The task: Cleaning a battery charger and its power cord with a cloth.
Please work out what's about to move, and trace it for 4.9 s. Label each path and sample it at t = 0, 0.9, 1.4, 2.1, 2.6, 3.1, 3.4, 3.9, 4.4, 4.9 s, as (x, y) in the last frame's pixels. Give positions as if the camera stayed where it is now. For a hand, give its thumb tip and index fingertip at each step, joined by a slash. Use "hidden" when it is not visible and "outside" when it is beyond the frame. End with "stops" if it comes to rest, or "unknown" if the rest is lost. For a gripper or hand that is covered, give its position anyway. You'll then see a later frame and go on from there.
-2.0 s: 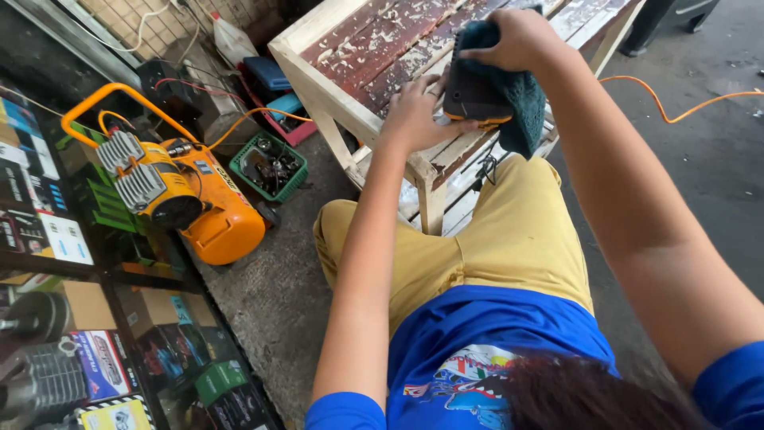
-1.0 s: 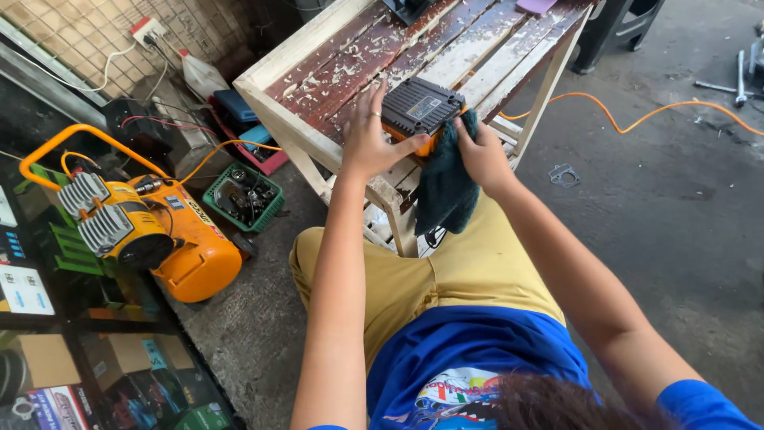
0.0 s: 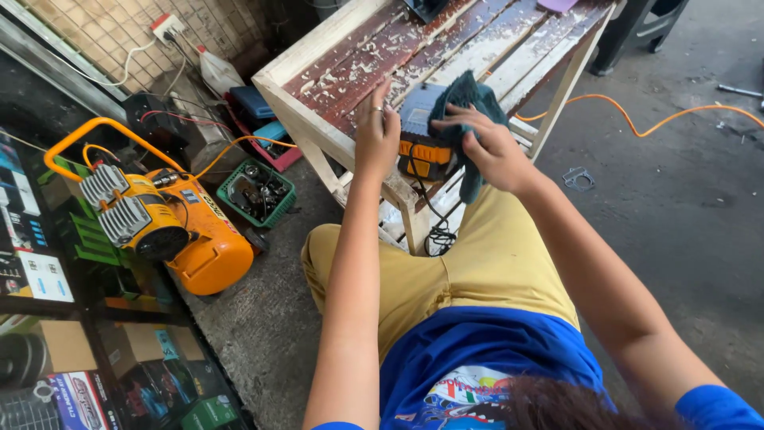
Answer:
orange and black battery charger: (425, 129) (439, 127) (439, 118) (436, 137) (444, 133) (442, 133) (443, 125) (431, 138) (435, 121) (450, 114)
dark teal cloth: (468, 119) (479, 139) (483, 143) (491, 98) (488, 157) (486, 171) (481, 146) (485, 122) (470, 137) (496, 165)
left hand: (392, 114)/(389, 81) (436, 75)/(405, 55) (424, 80)/(412, 60) (424, 69)/(400, 70) (421, 77)/(406, 61) (412, 70)/(431, 87) (405, 69)/(432, 89) (386, 71)/(404, 67) (391, 70)/(400, 74) (402, 70)/(400, 74)
right hand: (459, 135)/(438, 129) (437, 91)/(440, 65) (469, 89)/(497, 110) (437, 112)/(438, 83) (434, 100)/(437, 79) (433, 96)/(462, 72) (461, 63)/(464, 86) (398, 105)/(408, 70) (458, 125)/(461, 89) (504, 106)/(498, 107)

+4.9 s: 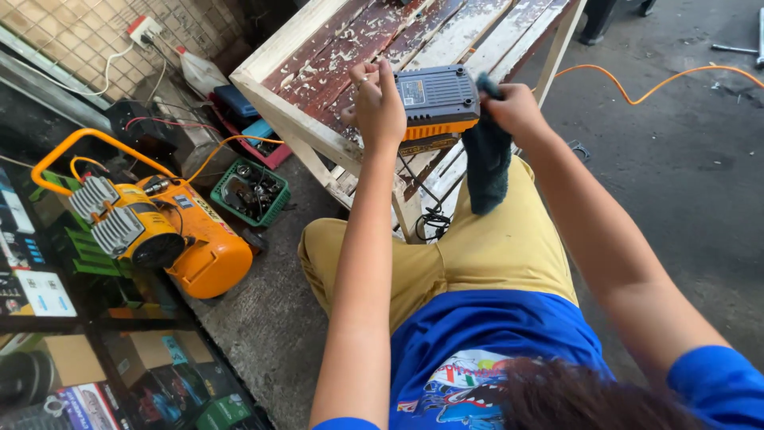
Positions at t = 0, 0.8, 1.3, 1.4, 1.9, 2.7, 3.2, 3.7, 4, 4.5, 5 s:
orange and black battery charger: (434, 105) (415, 141) (408, 137) (407, 139) (405, 140) hidden hidden hidden (401, 153) (404, 137) (404, 139)
dark teal cloth: (486, 153) (442, 82) (437, 125) (436, 125) (444, 135) (432, 121) (443, 143) (435, 140) (445, 151) (434, 122) (436, 144)
left hand: (382, 63)/(381, 66) (418, 69)/(392, 43) (407, 62)/(397, 42) (408, 61)/(396, 43) (410, 67)/(403, 58) (410, 68)/(400, 59) (423, 72)/(402, 63) (418, 70)/(402, 66) (417, 74)/(405, 72) (413, 66)/(401, 64) (411, 65)/(401, 64)
right hand: (491, 92)/(485, 94) (417, 127)/(419, 97) (401, 95)/(418, 78) (405, 99)/(420, 79) (395, 117)/(428, 81) (398, 119)/(425, 81) (420, 90)/(423, 72) (433, 123)/(427, 110) (411, 88)/(410, 87) (402, 143)/(417, 102) (403, 139)/(422, 91)

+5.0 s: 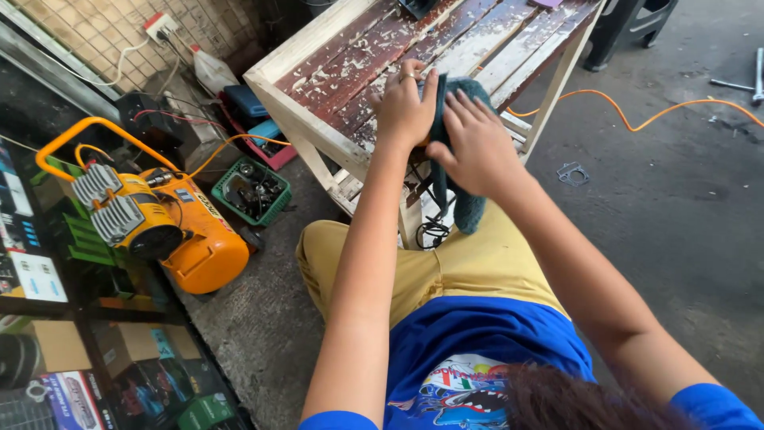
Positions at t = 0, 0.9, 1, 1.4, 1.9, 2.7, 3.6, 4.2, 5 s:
orange and black battery charger: (423, 143) (423, 136) (423, 136) (439, 110) (438, 87) (438, 63) (440, 68) (436, 56) (436, 61)
dark teal cloth: (456, 149) (462, 161) (462, 153) (466, 148) (503, 100) (456, 150) (475, 142) (453, 146) (448, 169)
left hand: (434, 71)/(423, 70) (430, 71)/(424, 76) (428, 68)/(421, 74) (428, 61)/(418, 62) (419, 115)/(422, 123) (436, 109)/(410, 102) (414, 74)/(420, 45) (427, 75)/(415, 36) (429, 69)/(417, 51)
right hand: (424, 143)/(445, 97) (427, 104)/(430, 80) (424, 95)/(429, 69) (449, 126)/(451, 95) (541, 64)/(529, 60) (474, 83)/(457, 91) (466, 71)/(465, 102) (447, 76)/(453, 99) (450, 120)/(446, 140)

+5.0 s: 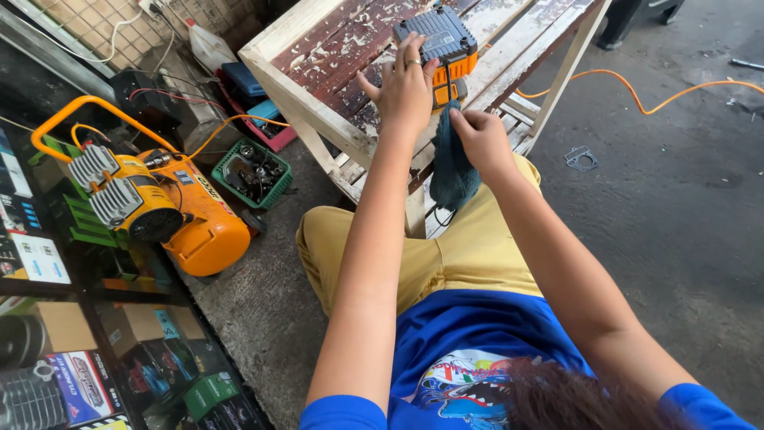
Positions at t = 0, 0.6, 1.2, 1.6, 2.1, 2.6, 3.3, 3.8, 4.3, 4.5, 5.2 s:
orange and black battery charger: (442, 50) (443, 60) (425, 44) (422, 51) stops
dark teal cloth: (452, 165) (454, 194) (448, 210) (459, 209) (453, 219) (492, 176) (474, 219) (479, 223) (476, 215) (491, 195) (488, 209)
black power cord: (444, 215) (451, 128) (440, 145) (433, 213) (423, 212) (440, 188) (433, 173) (443, 174) (445, 181) (418, 168) (444, 188)
left hand: (434, 58)/(421, 38) (437, 109)/(411, 95) (435, 81)/(433, 80) (450, 133)/(446, 137) (443, 112)/(441, 107) (443, 184)/(440, 176) (401, 148)/(414, 163) (409, 159)/(418, 162) (421, 166)/(433, 156) (391, 151)/(400, 142) (433, 171)/(437, 166)
right hand: (455, 114)/(451, 134) (457, 152)/(454, 164) (451, 178)/(443, 186) (454, 166)/(449, 176) (453, 178)/(451, 191) (527, 115)/(524, 112) (481, 179)/(468, 177) (474, 192)/(469, 183) (468, 178)/(463, 167) (524, 140)/(509, 144) (465, 182)/(469, 165)

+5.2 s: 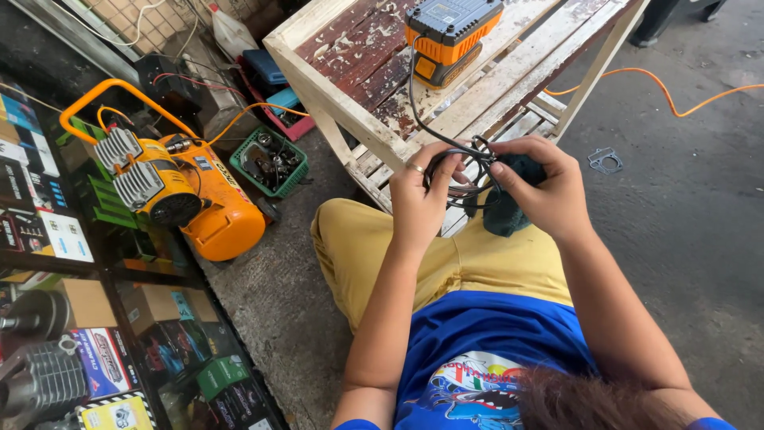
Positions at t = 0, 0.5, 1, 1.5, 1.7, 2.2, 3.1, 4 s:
dark teal cloth: (509, 197) (511, 206) (506, 214) (505, 217) (503, 217) (504, 207) (508, 177) (499, 110)
black power cord: (466, 173) (464, 172) (468, 188) (465, 193) (459, 184) (459, 179) (447, 190) (474, 192)
left hand: (457, 154)/(461, 150) (464, 156)/(461, 138) (476, 173)/(474, 156) (475, 185)/(466, 175) (467, 178)/(460, 167) (461, 162)/(458, 152) (440, 173)/(437, 163) (474, 127)/(484, 138)
right hand: (487, 168)/(492, 151) (486, 172)/(492, 163) (493, 184)/(492, 176) (489, 185)/(490, 171) (485, 183)/(487, 171) (481, 177)/(484, 169) (477, 121)/(474, 87) (517, 58)/(525, 50)

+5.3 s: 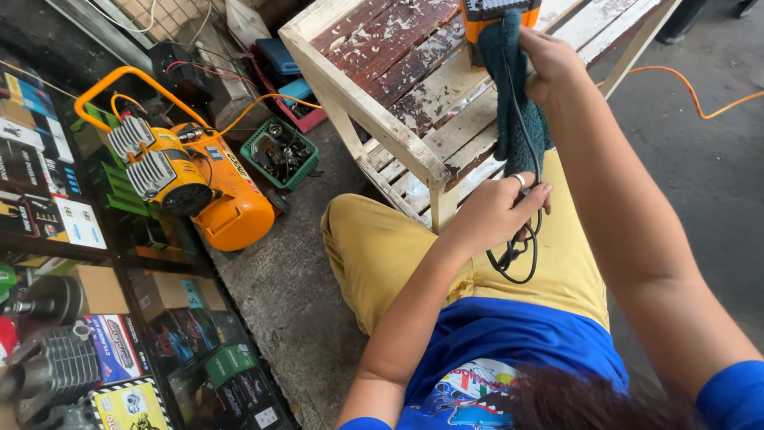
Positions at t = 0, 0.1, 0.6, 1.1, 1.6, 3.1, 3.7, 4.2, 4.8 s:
dark teal cloth: (516, 96) (516, 98) (521, 108) (519, 136) (519, 136) (557, 178) (644, 192) (614, 173) (581, 189)
black power cord: (518, 239) (518, 240) (513, 246) (495, 233) (480, 137) (528, 105) (566, 125) (561, 128) (505, 99)
left hand: (545, 191)/(539, 214) (549, 193)/(541, 217) (538, 197)/(532, 222) (518, 189)/(514, 190) (492, 67)/(493, 60) (499, 64)/(516, 70) (527, 134)/(552, 33) (561, 118)/(528, 114) (439, 68)/(438, 75)
right hand: (516, 27)/(512, 28) (507, 22)/(505, 27) (523, 54)/(529, 48) (534, 86)/(541, 80) (531, 73)/(540, 66) (581, 152)/(584, 124) (666, 149)/(659, 113) (646, 134)/(634, 104) (610, 138)/(597, 115)

